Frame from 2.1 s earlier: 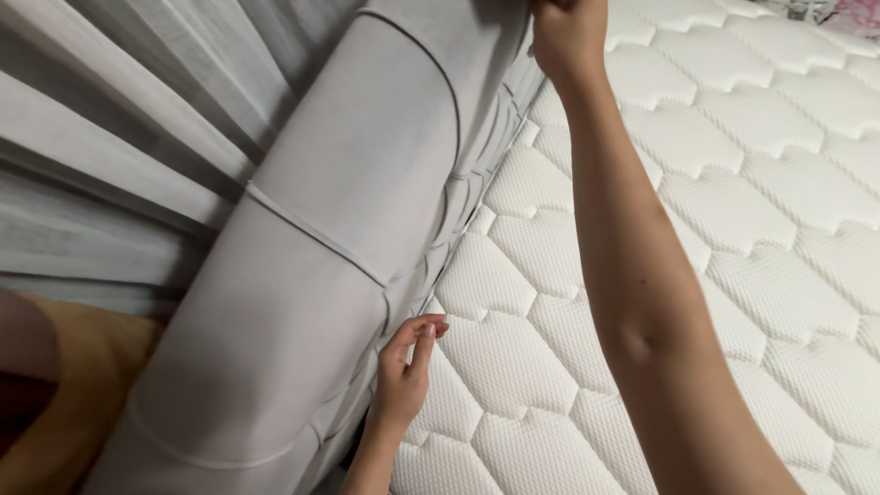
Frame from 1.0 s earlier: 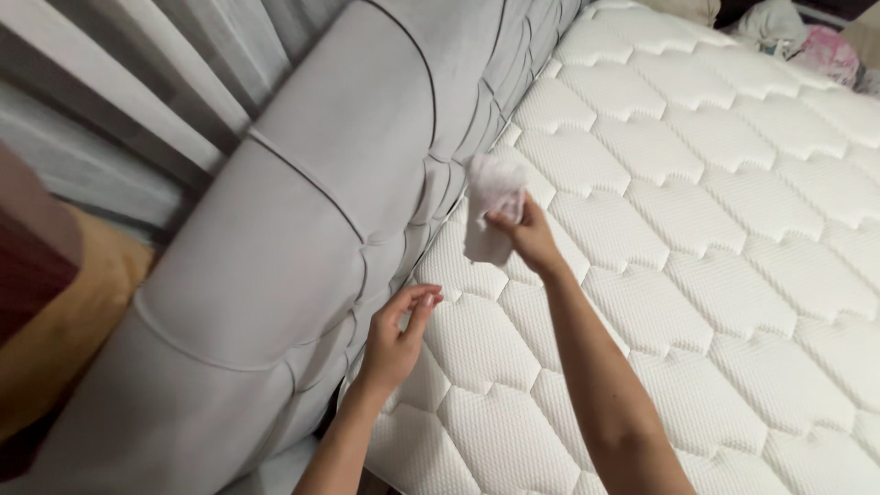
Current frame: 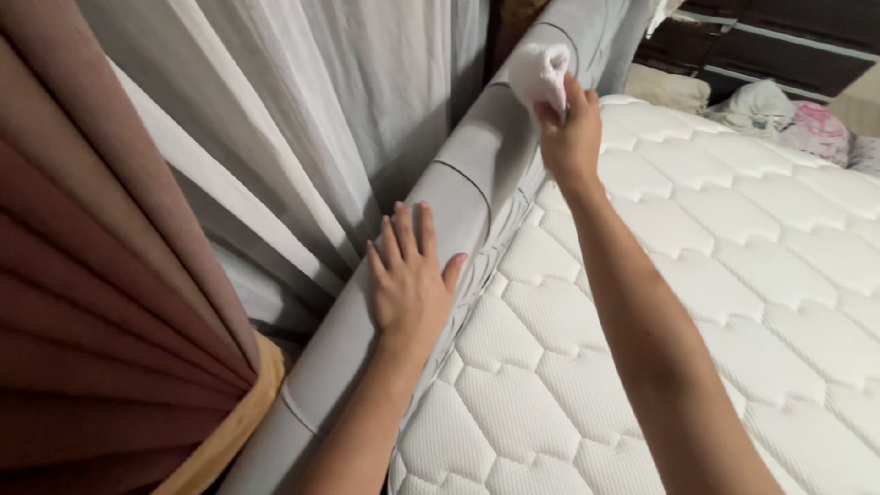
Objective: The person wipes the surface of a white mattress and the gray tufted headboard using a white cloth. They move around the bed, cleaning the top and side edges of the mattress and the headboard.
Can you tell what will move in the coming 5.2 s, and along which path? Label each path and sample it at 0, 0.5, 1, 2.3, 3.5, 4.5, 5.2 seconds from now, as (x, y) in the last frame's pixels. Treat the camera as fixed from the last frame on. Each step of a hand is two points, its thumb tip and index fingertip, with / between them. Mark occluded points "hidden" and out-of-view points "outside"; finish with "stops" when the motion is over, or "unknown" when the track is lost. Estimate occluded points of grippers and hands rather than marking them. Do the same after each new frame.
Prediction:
white cloth with pink pattern: (539, 77) (497, 76) (488, 167) (512, 221) (537, 216) (459, 364) (499, 272)
left hand: (462, 252)/(419, 202) (462, 251)/(419, 202) (460, 251)/(420, 202) (461, 250)/(420, 200) (485, 389)/(488, 375) (455, 391)/(459, 380) (445, 401)/(448, 389)
right hand: (541, 105)/(561, 73) (506, 103)/(513, 70) (501, 200)/(498, 171) (502, 239)/(514, 218) (532, 236)/(543, 217) (464, 367)/(460, 356) (484, 287)/(488, 282)

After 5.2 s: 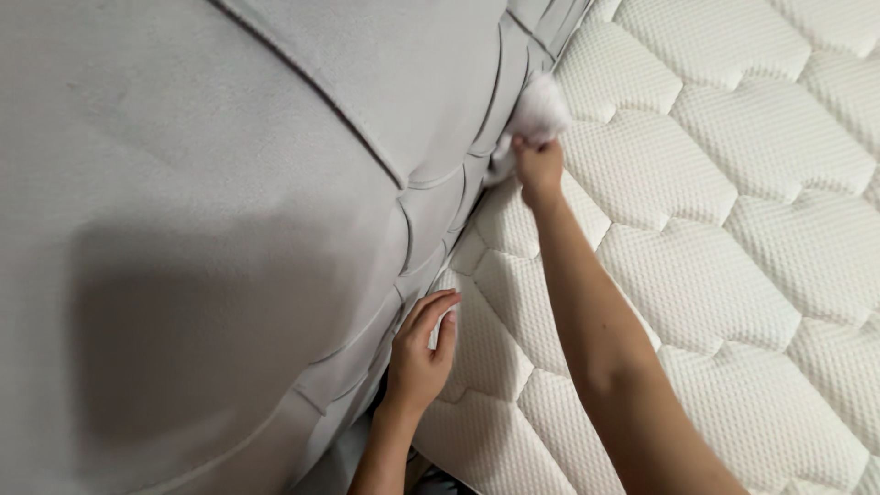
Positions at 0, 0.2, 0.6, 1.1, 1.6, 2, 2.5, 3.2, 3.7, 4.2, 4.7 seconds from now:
white cloth with pink pattern: (538, 114) (491, 199) (530, 208) outside outside (553, 75) outside (546, 145) (604, 61) (537, 127) (472, 243)
left hand: (450, 313)/(456, 295) (462, 308)/(468, 289) (551, 261)/(562, 245) (556, 195)/(568, 183) (532, 180)/(542, 172) (527, 198)/(536, 190) (525, 200)/(532, 191) (520, 206)/(525, 195) (535, 265)/(508, 220) (509, 267)/(498, 239) (459, 288)/(464, 269)
right hand: (514, 139)/(520, 132) (487, 216)/(481, 219) (524, 242)/(518, 236) outside outside (550, 94)/(550, 66) (630, 5)/outside (545, 135)/(555, 133) (592, 96)/(621, 48) (546, 164)/(542, 132) (494, 272)/(486, 240)

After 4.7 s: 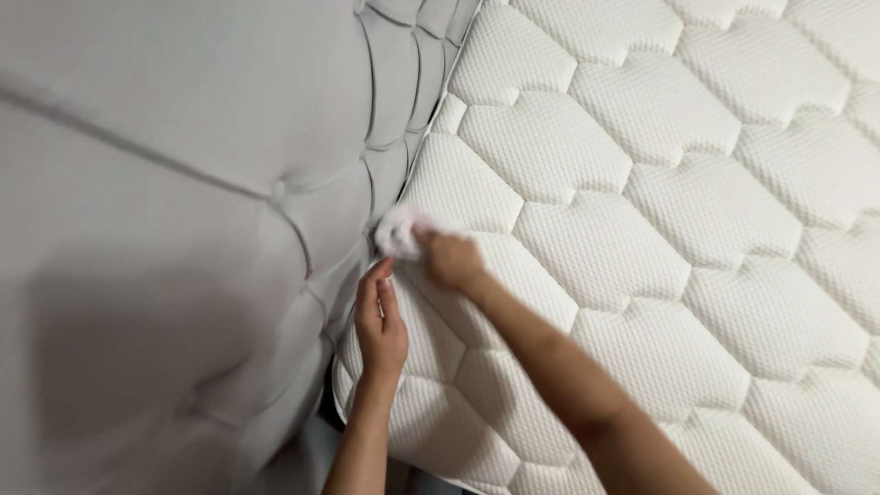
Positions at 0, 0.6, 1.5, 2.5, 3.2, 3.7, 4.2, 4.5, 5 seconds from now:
white cloth with pink pattern: (403, 234) (509, 260) (389, 342) (388, 408) outside outside outside (527, 404) (689, 426)
left hand: (384, 282)/(389, 262) (343, 358)/(358, 330) (322, 462)/(340, 424) outside outside outside outside outside outside/(607, 475)
right hand: (428, 259)/(417, 229) (513, 286)/(519, 284) (417, 379)/(398, 336) (405, 440)/(383, 413) outside outside outside (522, 450)/(531, 416) (665, 452)/(701, 417)

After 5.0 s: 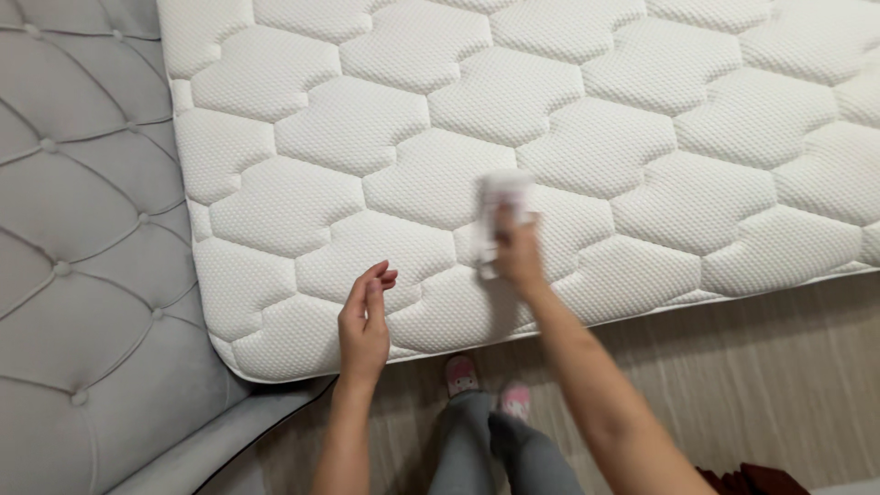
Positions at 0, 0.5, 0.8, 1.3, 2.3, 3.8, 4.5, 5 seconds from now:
white cloth with pink pattern: (500, 214) (734, 230) (671, 186) (359, 189) (607, 168) (431, 159) (719, 245) (527, 223)
left hand: (375, 282)/(386, 266) (434, 256)/(441, 240) (430, 246)/(438, 230) (336, 192)/(350, 180) (411, 222)/(358, 174) (409, 222)/(356, 170) (428, 196)/(400, 166) (549, 141)/(543, 124)
right hand: (499, 246)/(502, 201) (706, 248)/(728, 221) (652, 206)/(674, 172) (369, 222)/(362, 207) (585, 164)/(622, 158) (433, 174)/(447, 149) (697, 241)/(734, 242) (517, 241)/(525, 216)

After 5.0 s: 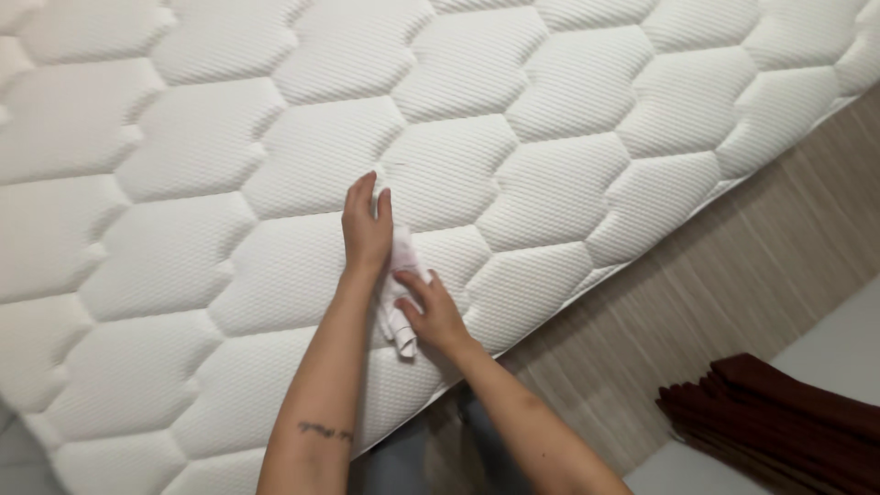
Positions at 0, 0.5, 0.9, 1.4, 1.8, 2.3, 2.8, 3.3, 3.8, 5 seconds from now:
white cloth with pink pattern: (400, 282) (411, 262) (437, 271) (692, 240) (621, 238) (528, 285) (785, 278) (600, 214) (488, 199) (528, 129)
left hand: (384, 191)/(372, 174) (404, 168)/(395, 170) (401, 190)/(400, 195) (523, 277)/(515, 286) (576, 285)/(575, 264) (541, 269)/(542, 251) (563, 266)/(564, 250) (550, 229)/(551, 212) (507, 162)/(509, 148) (528, 130)/(528, 118)
right hand: (398, 304)/(394, 276) (403, 303)/(404, 266) (445, 286)/(444, 259) (678, 257)/(702, 238) (610, 258)/(631, 238) (540, 302)/(546, 283) (754, 283)/(784, 279) (587, 234)/(592, 214) (494, 212)/(484, 188) (523, 173)/(531, 127)

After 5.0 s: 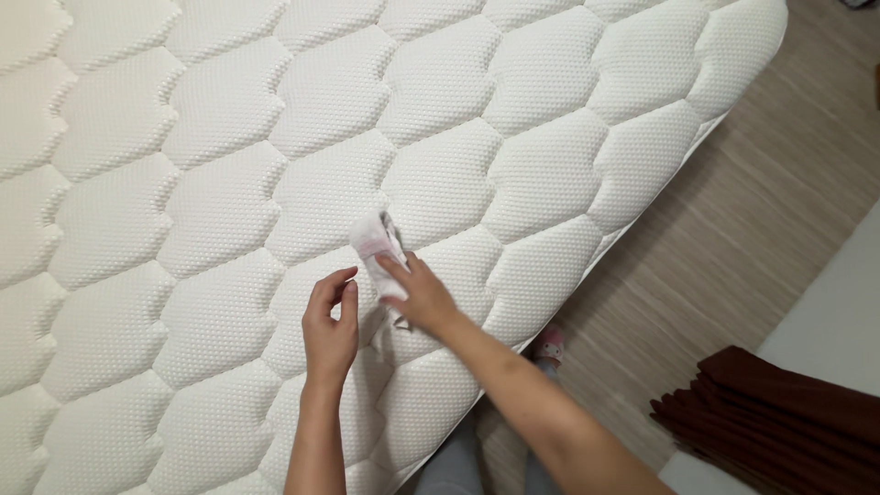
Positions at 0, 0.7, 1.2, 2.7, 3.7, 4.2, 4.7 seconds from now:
white cloth with pink pattern: (381, 256) (643, 175) (638, 164) (607, 120) (709, 73) (650, 91) (610, 100)
left hand: (353, 286)/(355, 270) (489, 239)/(488, 226) (543, 217)/(540, 205) (548, 154)/(544, 142) (514, 108)/(512, 103) (554, 82)/(552, 77) (625, 57)/(618, 54)
right hand: (387, 297)/(382, 254) (629, 208)/(646, 169) (626, 195)/(635, 163) (593, 153)/(598, 116) (693, 102)/(715, 68) (637, 124)/(645, 89) (626, 136)/(615, 104)

